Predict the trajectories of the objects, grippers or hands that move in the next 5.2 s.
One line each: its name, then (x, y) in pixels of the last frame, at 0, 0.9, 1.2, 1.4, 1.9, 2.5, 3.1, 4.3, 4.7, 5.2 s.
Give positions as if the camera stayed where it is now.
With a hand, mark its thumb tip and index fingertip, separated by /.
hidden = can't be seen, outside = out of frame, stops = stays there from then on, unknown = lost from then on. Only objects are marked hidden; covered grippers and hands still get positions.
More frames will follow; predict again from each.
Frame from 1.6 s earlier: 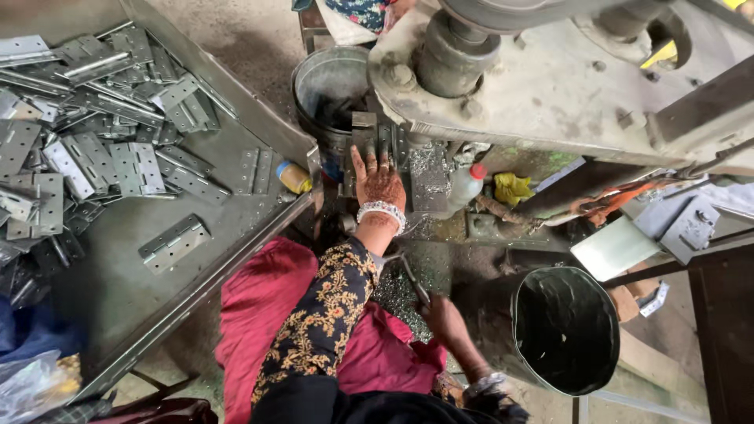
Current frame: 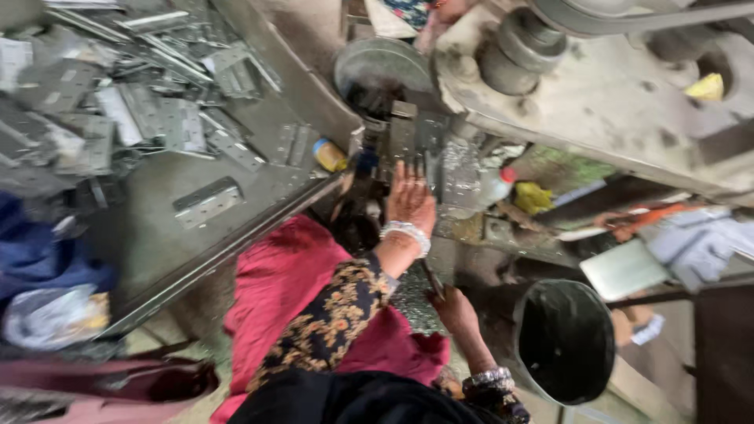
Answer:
metal lever handle: (432, 280) (442, 272) (442, 277) (446, 265) (457, 247) (451, 240) (449, 242) (483, 235) (455, 238) (438, 275)
steel hinge: (421, 167) (423, 147) (429, 139) stops
steel hinge: (234, 146) (234, 146) (234, 146) (234, 146) (234, 146) (234, 146) (229, 144) (410, 226) (419, 188) (424, 173)
steel hinge: (291, 145) (291, 145) (291, 145) (291, 145) (292, 136) (284, 163) (284, 174) stops
left hand: (426, 193)/(420, 176) (420, 159)/(411, 139) (429, 161)/(431, 138) (431, 175)/(425, 158) (308, 128)/(299, 123) (304, 167)/(290, 140) (264, 149)/(247, 136) (406, 206)/(397, 206) (433, 216)/(428, 207) (436, 199)/(428, 184)
right hand: (432, 288)/(445, 290) (445, 289)/(455, 296) (442, 293)/(449, 289) (454, 286)/(468, 271) (478, 236)/(486, 231) (467, 235)/(476, 230) (464, 240)/(472, 235) (428, 232)/(438, 206) (454, 248)/(471, 248) (437, 288)/(446, 291)

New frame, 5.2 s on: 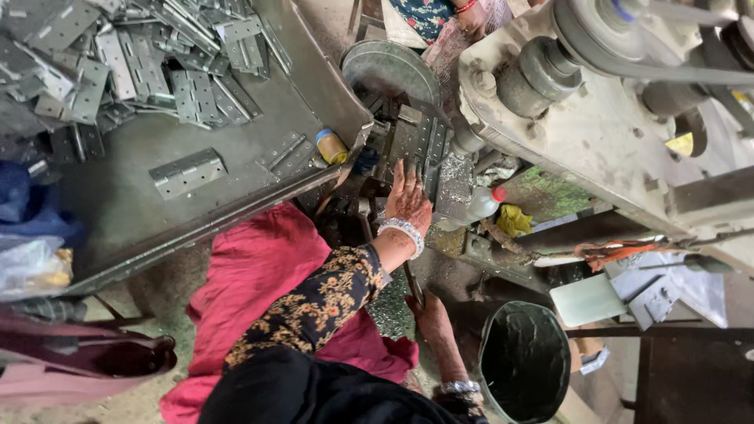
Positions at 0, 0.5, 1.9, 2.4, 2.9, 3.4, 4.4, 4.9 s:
metal lever handle: (412, 283) (414, 277) (437, 260) (434, 255) (422, 271) (415, 284) (423, 265) (435, 269)
steel hinge: (419, 179) (417, 170) (435, 171) (415, 186) (410, 189) (414, 178) (421, 151) (428, 143)
left hand: (423, 208)/(417, 192) (416, 198)/(419, 180) (451, 194)/(455, 177) (411, 224)/(409, 216) (414, 225)/(410, 207) (417, 205)/(424, 179) (419, 184)/(417, 175) (319, 164)/(317, 160)
right hand: (410, 296)/(418, 299) (412, 290)/(422, 294) (448, 244)/(459, 239) (441, 248)/(452, 239) (418, 282)/(435, 278) (416, 288)/(422, 295) (426, 289)/(428, 287) (452, 263)/(461, 256)

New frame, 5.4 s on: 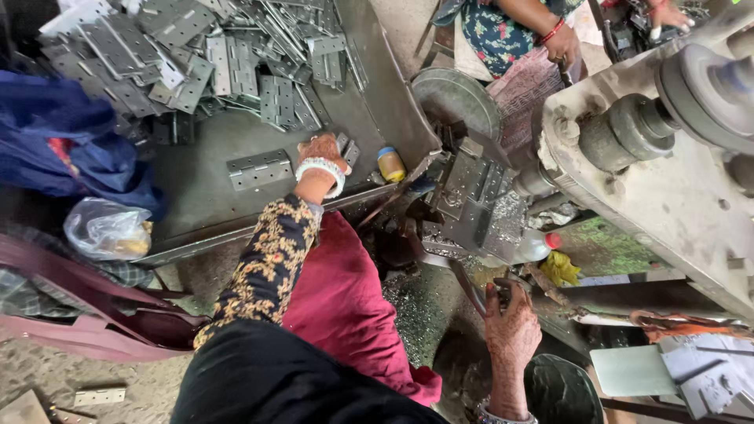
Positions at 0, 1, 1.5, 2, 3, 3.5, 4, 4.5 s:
metal lever handle: (470, 290) (464, 296) (446, 312) (456, 302) (440, 313) (463, 296) (463, 298) (466, 301)
steel hinge: (339, 151) (461, 214) (466, 213) (467, 204) (477, 179) (480, 190) (471, 222) (484, 206)
left hand: (344, 167)/(332, 146) (451, 242)/(457, 219) (462, 231)/(466, 214) (460, 217)/(468, 198) (479, 215)/(474, 190) (466, 227)/(467, 201) (449, 240)/(453, 226) (494, 229)/(498, 218)
right hand: (489, 286)/(500, 282) (465, 293)/(477, 287) (448, 321)/(448, 328) (455, 324)/(455, 326) (443, 328)/(448, 329) (477, 293)/(488, 286) stops

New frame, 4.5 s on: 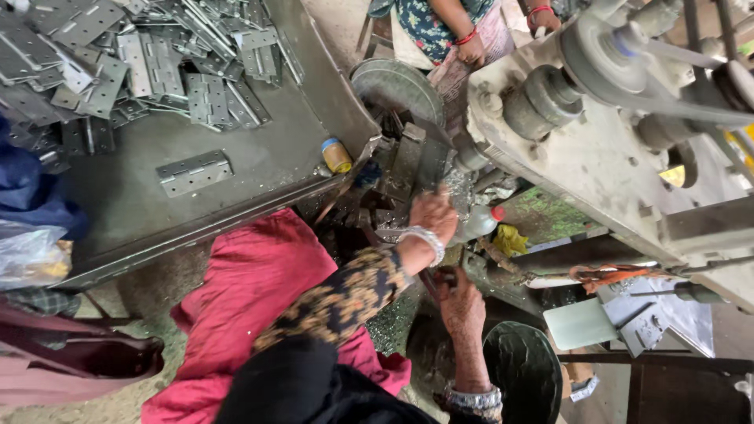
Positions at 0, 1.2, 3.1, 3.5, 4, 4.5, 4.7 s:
metal lever handle: (429, 283) (412, 296) (426, 285) (438, 263) (434, 260) stops
steel hinge: (434, 188) (418, 182) (433, 162) stops
steel hinge: hidden hidden hidden hidden (199, 117) (217, 150) (207, 161)
steel hinge: hidden hidden hidden (205, 78) (264, 171) stops
left hand: (447, 210)/(449, 199) (404, 201)/(407, 181) (396, 193)/(391, 184) (261, 108)/(228, 80) (272, 153)/(258, 134) (212, 152)/(218, 150) (223, 167)/(224, 162)
right hand: (438, 277)/(446, 270) (409, 308)/(418, 306) (436, 288)/(449, 286) (469, 253)/(478, 252) (456, 257)/(466, 254) (455, 255)/(465, 253) (451, 255)/(462, 250)

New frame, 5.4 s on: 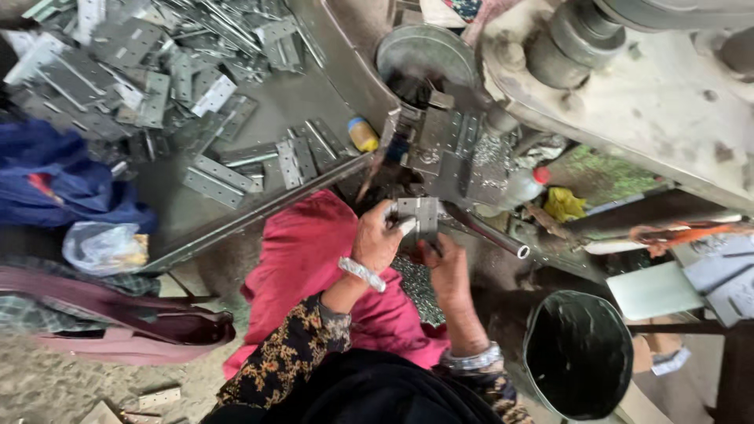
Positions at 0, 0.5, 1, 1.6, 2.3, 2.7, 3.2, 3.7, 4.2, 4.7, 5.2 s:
metal lever handle: (485, 231) (477, 218) (458, 244) (460, 250) (460, 256) (456, 257) (461, 244) (466, 249) (468, 243) (455, 266) (462, 250)
steel hinge: (416, 218) (445, 177) (445, 170) (450, 163) (451, 154) (456, 136) (459, 135) (472, 156) (453, 165) (448, 160) (449, 153)
left hand: (415, 224)/(408, 210) (448, 187)/(444, 181) (451, 203)/(438, 193) (452, 187)/(449, 167) (436, 145)/(445, 124) (440, 138)/(445, 115) (457, 173)/(457, 151) (482, 181)/(478, 173) (453, 202)/(445, 195) (455, 191)/(449, 182) (458, 183)/(454, 169)
right hand: (417, 243)/(416, 238) (475, 208)/(497, 194) (458, 257)/(474, 243) (458, 268)/(465, 276) (456, 271)/(467, 276) (457, 274)/(467, 277) (477, 257)/(487, 250) (477, 249)/(477, 238) (465, 242)/(475, 235) (459, 276)/(464, 277) (464, 278)/(468, 272)

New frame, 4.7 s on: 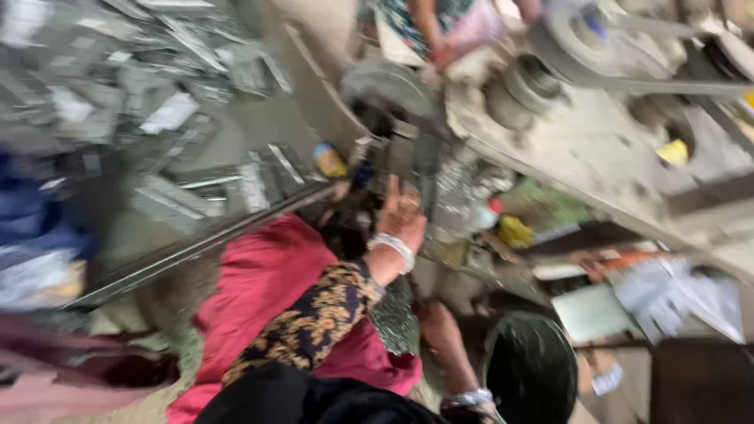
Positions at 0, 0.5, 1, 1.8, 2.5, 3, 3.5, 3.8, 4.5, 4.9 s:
metal lever handle: (415, 291) (422, 275) (415, 287) (422, 277) (424, 265) (424, 270) (426, 274) (425, 276) (416, 289) (416, 287)
steel hinge: (412, 188) (413, 182) (418, 166) (426, 160) (426, 160) (426, 160) (426, 160) (426, 160) (426, 160) hidden
steel hinge: (259, 186) (259, 186) (259, 186) (259, 186) (248, 177) (410, 205) (411, 196) (417, 191) (416, 185) (415, 168)
left hand: (415, 217)/(409, 209) (418, 210)/(414, 196) (416, 195)/(413, 172) (379, 202)/(381, 187) (273, 181)/(270, 184) (412, 226)/(416, 201) (422, 216)/(412, 190) (421, 219)/(413, 206) (410, 206)/(414, 187) (408, 191)/(409, 170)
right hand: (419, 301)/(424, 302) (424, 303)/(427, 297) (422, 306)/(425, 307) (437, 293)/(447, 285) (439, 264)/(449, 261) (429, 271)/(442, 262) (422, 275)/(433, 265) (423, 291)/(435, 281) (424, 307)/(427, 300) (424, 308)/(424, 299)

